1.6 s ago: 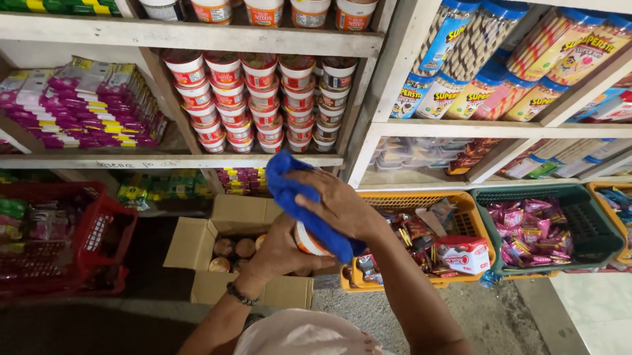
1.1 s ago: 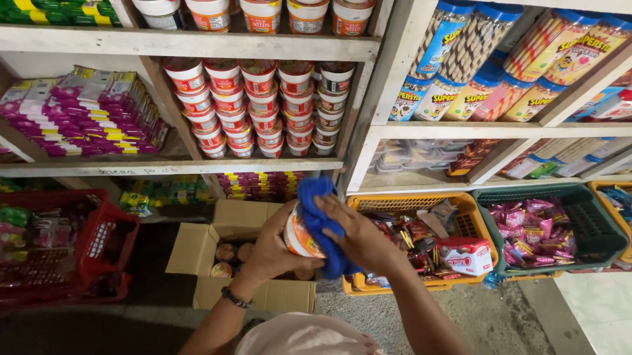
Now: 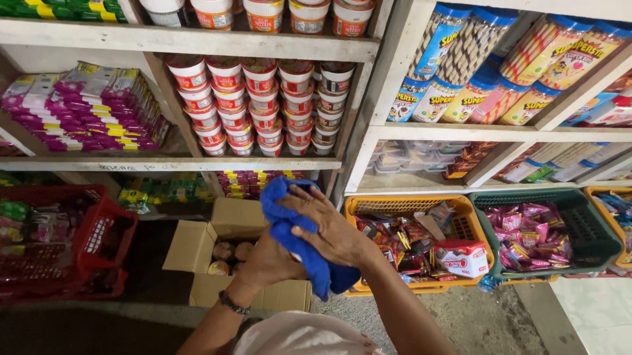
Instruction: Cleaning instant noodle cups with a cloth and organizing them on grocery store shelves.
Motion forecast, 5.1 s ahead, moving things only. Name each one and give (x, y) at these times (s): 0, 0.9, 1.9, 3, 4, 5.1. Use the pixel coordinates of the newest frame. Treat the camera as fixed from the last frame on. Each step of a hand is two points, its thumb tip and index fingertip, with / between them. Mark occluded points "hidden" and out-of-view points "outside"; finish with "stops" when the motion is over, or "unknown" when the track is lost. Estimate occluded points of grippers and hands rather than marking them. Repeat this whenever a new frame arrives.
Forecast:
blue cloth: (301, 237) (303, 237) (331, 253) (333, 247) (345, 269) (339, 243)
orange and white noodle cup: hidden (288, 190) (311, 213) (313, 206) (327, 203) (337, 199)
left hand: (313, 267)/(309, 215) (292, 209)/(278, 178) (288, 223)/(306, 191) (307, 223)/(302, 186) (347, 242)/(312, 177) (315, 199)/(317, 175)
right hand: (289, 232)/(279, 204) (314, 237)/(326, 213) (348, 209)/(331, 189) (355, 212)/(354, 196) (329, 218)/(331, 198) (371, 203)/(360, 193)

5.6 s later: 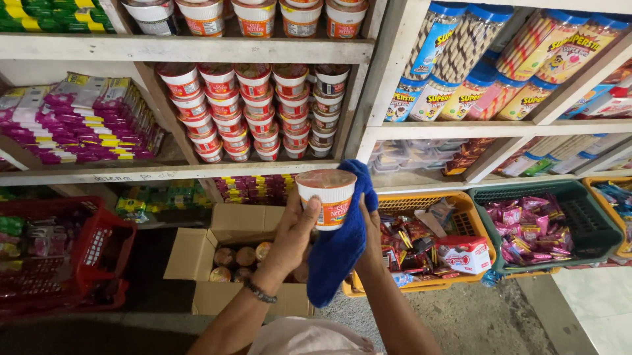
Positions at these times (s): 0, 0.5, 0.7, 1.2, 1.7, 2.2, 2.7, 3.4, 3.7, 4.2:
blue cloth: (340, 242) (347, 231) (383, 209) (325, 223) (344, 240) (344, 249) (337, 226) (350, 105) (354, 39) (353, 1)
orange and white noodle cup: (327, 198) (317, 193) (317, 204) (318, 223) (319, 241) (329, 212) (300, 167) (306, 24) outside outside
left hand: (315, 201)/(318, 175) (338, 223)/(311, 175) (332, 232)/(307, 177) (336, 239)/(319, 193) (339, 262)/(328, 208) (342, 245)/(319, 188) (277, 165)/(297, 147) (297, 13)/(290, 13) outside outside
right hand: (360, 202)/(356, 190) (367, 218)/(364, 205) (396, 209)/(398, 189) (323, 249)/(319, 219) (331, 216)/(325, 196) (362, 197)/(346, 186) (351, 211)/(351, 194) (326, 53)/(337, 29) outside outside

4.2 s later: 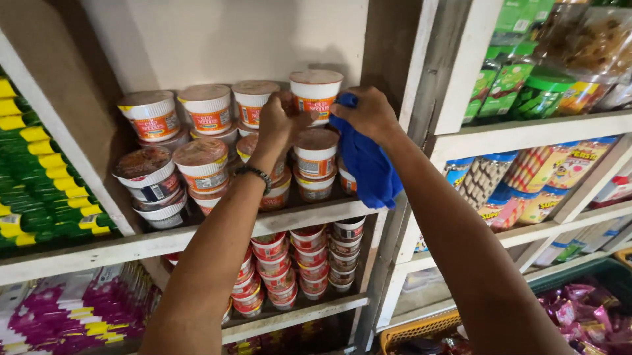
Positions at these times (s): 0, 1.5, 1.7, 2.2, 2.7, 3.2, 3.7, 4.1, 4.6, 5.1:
blue cloth: (366, 160) (361, 160) (373, 158) (414, 315) outside outside outside outside outside outside
left hand: (317, 113)/(300, 98) (300, 110)/(297, 110) (299, 109)/(296, 108) (298, 102)/(293, 102) (335, 286)/(329, 272) outside outside outside outside outside
right hand: (333, 110)/(339, 103) (326, 107)/(336, 102) (343, 105)/(353, 97) (395, 268)/(399, 253) outside outside outside outside outside outside

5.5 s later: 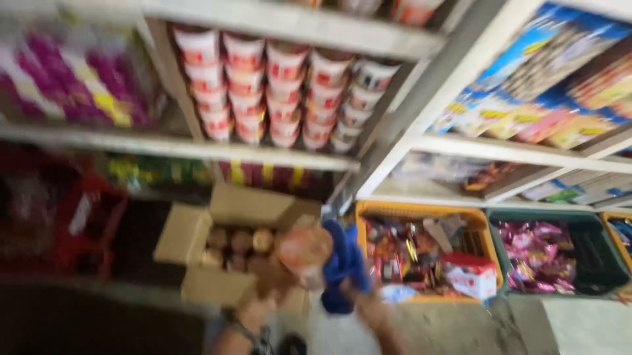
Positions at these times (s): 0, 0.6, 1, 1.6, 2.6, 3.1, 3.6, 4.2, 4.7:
blue cloth: (343, 264) (372, 281) (377, 289) (427, 285) (375, 300) (377, 307) (365, 325) (388, 323) (401, 295)
orange and white noodle cup: (305, 254) (344, 274) (345, 263) (370, 284) (355, 314) (344, 287) (352, 297) (362, 308) (384, 258)
left hand: (301, 280)/(302, 238) (377, 301)/(343, 254) (379, 306)/(349, 249) (395, 338)/(368, 245) (393, 352)/(378, 288) (381, 333)/(364, 273) (372, 330)/(359, 283) (387, 353)/(375, 286) (428, 325)/(400, 241)
right hand: (347, 288)/(351, 270) (386, 274)/(374, 253) (390, 281)/(385, 254) (470, 270)/(438, 244) (362, 295)/(372, 255) (367, 332)/(378, 295) (355, 327)/(359, 281) (388, 290)/(384, 259) (442, 282)/(422, 248)

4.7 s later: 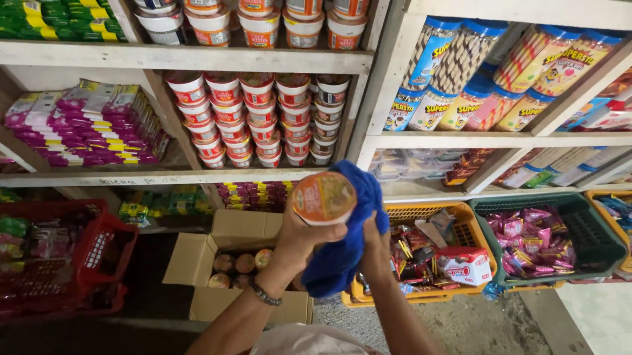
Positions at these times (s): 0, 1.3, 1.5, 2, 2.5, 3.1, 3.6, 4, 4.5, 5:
blue cloth: (348, 235) (364, 246) (363, 237) (368, 236) (331, 254) (381, 211) (372, 231) (379, 220) (381, 214) (343, 210)
orange and white noodle cup: (324, 201) (349, 204) (355, 195) (355, 194) (324, 172) (343, 193) (356, 203) (358, 194) (353, 193) (318, 176)
left hand: (345, 231)/(328, 182) (338, 210)/(355, 173) (341, 195)/(336, 164) (366, 218)/(348, 170) (300, 164)/(319, 153) (329, 201)/(338, 163) (332, 201)/(345, 175) (354, 208)/(345, 164) (340, 204)/(345, 164) (295, 174)/(317, 148)
right hand: (374, 216)/(363, 199) (398, 197)/(377, 179) (405, 203)/(387, 181) (397, 216)/(390, 195) (322, 272)/(325, 244) (368, 228)/(396, 201) (407, 204)/(382, 182) (401, 208)/(390, 186) (401, 206)/(392, 181) (364, 190)/(359, 167)

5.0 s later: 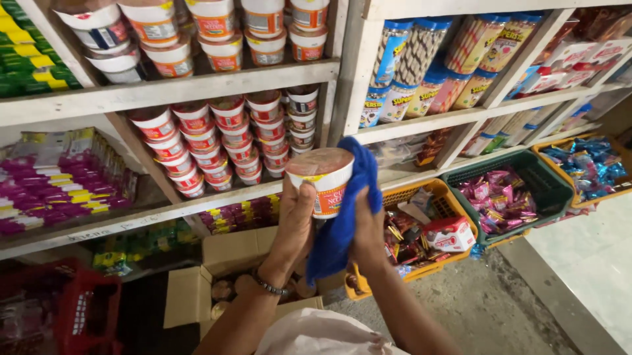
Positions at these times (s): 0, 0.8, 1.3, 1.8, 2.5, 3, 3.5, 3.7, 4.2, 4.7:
blue cloth: (348, 209) (325, 201) (327, 197) (337, 200) (341, 210) (332, 230) (339, 249) (333, 252) (387, 189) (311, 196)
orange and white noodle cup: (322, 182) (299, 180) (303, 175) (313, 178) (316, 182) (310, 178) (320, 176) (313, 171) (318, 192) (318, 198)
left hand: (303, 185)/(313, 157) (266, 170)/(295, 156) (278, 170)/(297, 152) (292, 172)/(309, 157) (298, 177)/(320, 162) (284, 181)/(309, 161) (331, 198)/(313, 161) (326, 194)/(307, 156) (326, 225)/(300, 160) (324, 229)/(313, 187)
right hand: (364, 187)/(353, 167) (342, 164)/(331, 147) (341, 171)/(330, 152) (341, 189)/(349, 160) (363, 173)/(345, 163) (356, 194)/(330, 183) (356, 187)/(326, 180) (352, 201)/(330, 193) (399, 195)/(401, 172) (304, 225)/(299, 194)

